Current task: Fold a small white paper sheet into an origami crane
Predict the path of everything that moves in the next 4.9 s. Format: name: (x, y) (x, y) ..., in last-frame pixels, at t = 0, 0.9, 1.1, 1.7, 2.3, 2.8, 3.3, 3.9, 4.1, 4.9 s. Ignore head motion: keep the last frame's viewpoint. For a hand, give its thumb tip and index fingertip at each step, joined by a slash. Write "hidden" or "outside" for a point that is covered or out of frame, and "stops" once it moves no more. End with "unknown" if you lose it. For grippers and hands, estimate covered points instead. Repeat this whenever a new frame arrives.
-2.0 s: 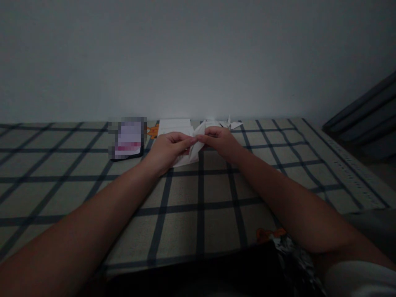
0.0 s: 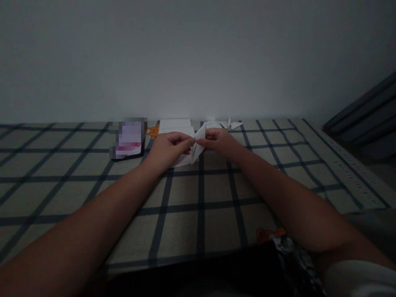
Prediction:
partly folded white origami paper: (198, 143) (201, 139) (202, 138) (204, 132) (198, 140) (195, 139) (195, 140) (193, 141) (192, 140) (195, 142)
left hand: (196, 141)/(193, 143) (200, 142)/(198, 148) (200, 143)/(197, 150) (201, 142)/(198, 147) (197, 138)/(195, 140) (194, 141)/(189, 141) (197, 141)/(191, 145) (192, 140)/(186, 144) (192, 140)/(185, 144) (196, 141)/(191, 146)
right hand: (196, 143)/(198, 145) (198, 137)/(199, 140) (200, 135)/(200, 138) (202, 131)/(202, 132) (197, 138)/(197, 140) (196, 138)/(199, 140) (196, 140)/(203, 143) (196, 138)/(199, 144) (197, 138)/(199, 143) (196, 141)/(197, 143)

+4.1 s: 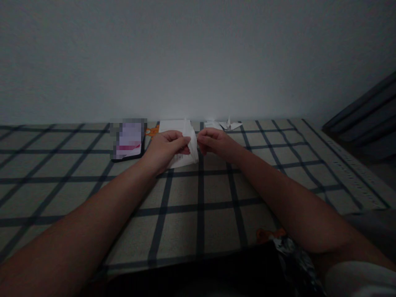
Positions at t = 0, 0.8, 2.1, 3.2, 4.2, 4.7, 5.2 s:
left hand: (191, 140)/(184, 144) (195, 141)/(190, 146) (196, 144)/(189, 149) (196, 142)/(192, 145) (198, 141)/(189, 147) (198, 144)/(192, 146) (195, 142)/(193, 140)

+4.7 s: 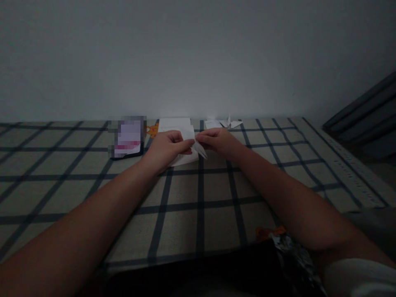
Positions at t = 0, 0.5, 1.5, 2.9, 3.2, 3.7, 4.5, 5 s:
partly folded white origami paper: (193, 142) (194, 145) (194, 143) (193, 137) (193, 137) (192, 137) (189, 135) (186, 132)
left hand: (198, 142)/(192, 144) (195, 140)/(193, 138) (196, 139)/(192, 139) (199, 139)/(194, 136) (199, 139)/(193, 135) (199, 142)/(194, 137) (196, 137)/(190, 133) (193, 133)/(186, 142)

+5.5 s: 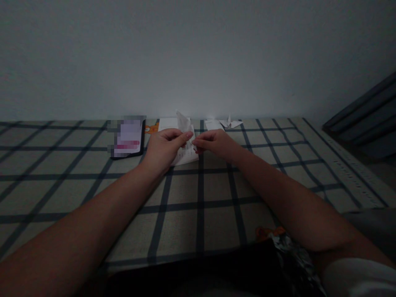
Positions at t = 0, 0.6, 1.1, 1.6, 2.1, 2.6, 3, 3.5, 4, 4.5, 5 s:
left hand: (193, 133)/(187, 144) (191, 130)/(186, 140) (193, 134)/(186, 141) (195, 134)/(191, 141) (197, 137)/(193, 139) (197, 137)/(188, 143) stops
right hand: (192, 143)/(194, 148) (190, 144)/(192, 149) (191, 141)/(192, 148) (195, 136)/(195, 144) (194, 139)/(196, 145) (192, 143)/(194, 148) (192, 147)/(195, 151) (191, 148)/(197, 153) (190, 153)/(196, 156) (190, 148)/(198, 154) (196, 135)/(200, 139)

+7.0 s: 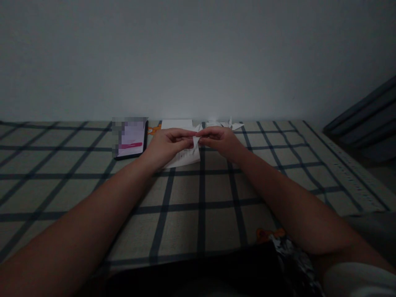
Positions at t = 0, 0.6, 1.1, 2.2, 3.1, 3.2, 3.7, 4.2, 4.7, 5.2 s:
left hand: (197, 141)/(197, 136) (196, 139)/(194, 141) (197, 142)/(190, 124) (196, 139)/(186, 122) (196, 140)/(189, 121) (196, 141)/(190, 121) (198, 141)/(192, 120) (196, 145)/(197, 133) (195, 147)/(200, 137) (195, 147)/(197, 144)
right hand: (198, 142)/(197, 137) (197, 138)/(203, 138) (195, 141)/(203, 132) (197, 140)/(198, 139) (198, 137)/(199, 134) (199, 136)/(198, 132) (200, 134)/(199, 129) (198, 137)/(203, 134) (198, 138)/(206, 133) (199, 139)/(198, 137)

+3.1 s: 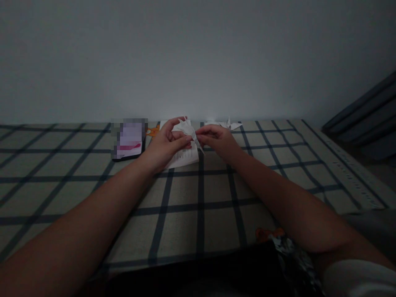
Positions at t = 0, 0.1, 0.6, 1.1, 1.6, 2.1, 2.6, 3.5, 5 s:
partly folded white origami paper: (189, 133) (189, 133) (191, 134) (194, 141) (194, 144) (195, 142) (193, 140) (191, 137) (191, 142)
left hand: (194, 140)/(187, 121) (194, 141)/(187, 121) (195, 141)/(189, 121) (194, 146)/(195, 133) (193, 148)/(198, 138) (193, 147)/(195, 144) (195, 141)/(191, 139) (193, 142)/(187, 142) (198, 144)/(197, 145)
right hand: (195, 138)/(196, 134) (196, 136)/(196, 132) (198, 134)/(196, 129) (196, 137)/(201, 134) (196, 139)/(204, 133) (197, 139)/(196, 137) (195, 143)/(192, 138) (194, 139)/(197, 137) (195, 143)/(195, 143)

